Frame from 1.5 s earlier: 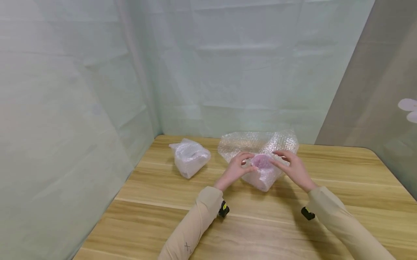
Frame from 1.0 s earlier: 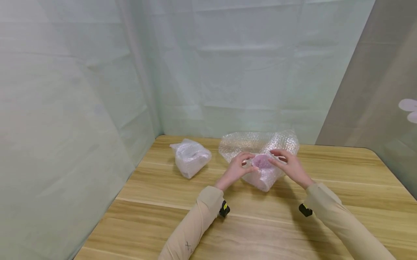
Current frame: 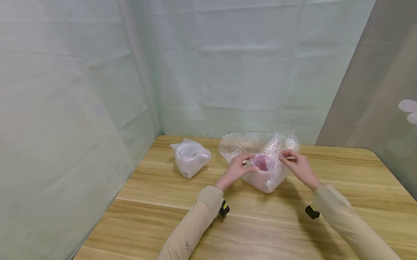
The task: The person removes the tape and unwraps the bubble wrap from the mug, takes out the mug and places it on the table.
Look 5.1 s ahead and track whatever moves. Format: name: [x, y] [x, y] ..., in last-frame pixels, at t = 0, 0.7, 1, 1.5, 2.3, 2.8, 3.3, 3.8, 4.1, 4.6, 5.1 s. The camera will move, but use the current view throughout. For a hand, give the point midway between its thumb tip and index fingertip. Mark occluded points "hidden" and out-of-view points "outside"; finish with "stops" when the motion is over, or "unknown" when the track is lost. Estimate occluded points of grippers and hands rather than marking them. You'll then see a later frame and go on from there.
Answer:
clear bubble wrap sheet: [262, 157] [267, 162] stops
right hand: [273, 157] [292, 165] [298, 169] [304, 180] [305, 188] [305, 178] [300, 167] [286, 160] [279, 156] [268, 153] [265, 154]

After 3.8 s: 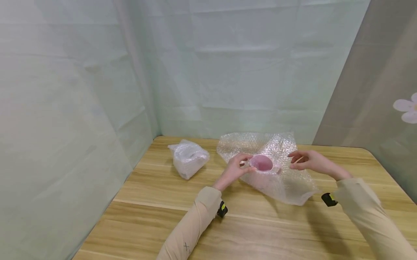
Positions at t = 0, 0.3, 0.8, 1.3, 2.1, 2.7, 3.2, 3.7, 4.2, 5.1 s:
left hand: [248, 163] [247, 163] [248, 164] [248, 164] [248, 164] [248, 162] [248, 156] [248, 157] [244, 157] [232, 165]
right hand: [283, 162] [276, 159] [266, 155] [262, 156] [262, 162] stops

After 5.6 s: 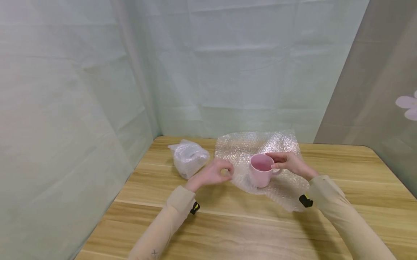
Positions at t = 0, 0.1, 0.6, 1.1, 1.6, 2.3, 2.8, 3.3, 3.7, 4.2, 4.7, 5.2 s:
left hand: [224, 177] [222, 179] [223, 181] [222, 200] [222, 203] [225, 183] stops

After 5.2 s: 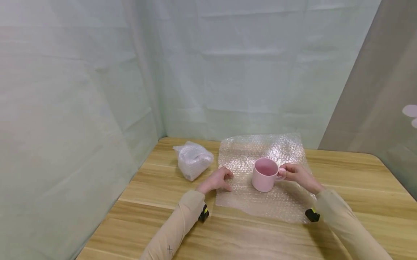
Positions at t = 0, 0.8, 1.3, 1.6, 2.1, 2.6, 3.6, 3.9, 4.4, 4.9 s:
pink mug: [265, 175] [267, 175] [276, 173] [286, 171] [303, 167] [317, 166] [335, 170] [336, 171] [336, 173] [336, 175]
right hand: [273, 174] [275, 173] [284, 169] [295, 167] [313, 166] [327, 166] [346, 169] [347, 171] [347, 173] [347, 176]

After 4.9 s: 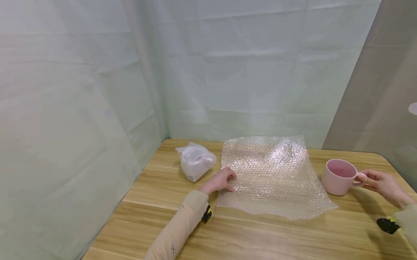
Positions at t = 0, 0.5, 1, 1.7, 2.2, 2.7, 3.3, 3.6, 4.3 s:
left hand: [228, 185] [229, 185] [229, 185] [229, 186] [229, 186] [227, 183] [227, 175] [225, 171] [214, 158]
right hand: [351, 178] [351, 176] [352, 177] [352, 174] [353, 171] [353, 160] [328, 150] [312, 149] [274, 145]

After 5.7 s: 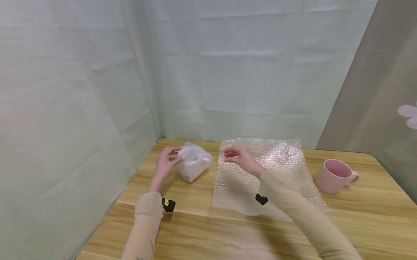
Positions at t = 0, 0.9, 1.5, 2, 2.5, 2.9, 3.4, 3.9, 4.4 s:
white bubble-wrapped bundle: [194, 161] [194, 161] [194, 161] [193, 162] [193, 163] [192, 163] [195, 160] [201, 155] [209, 154]
left hand: [174, 154] [164, 157] [168, 157] [170, 157] [172, 159] [172, 159] [175, 155] [180, 150] [188, 149]
right hand: [217, 157] [206, 160] [201, 161] [199, 161] [199, 161] [199, 161] [202, 157] [208, 152] [217, 151]

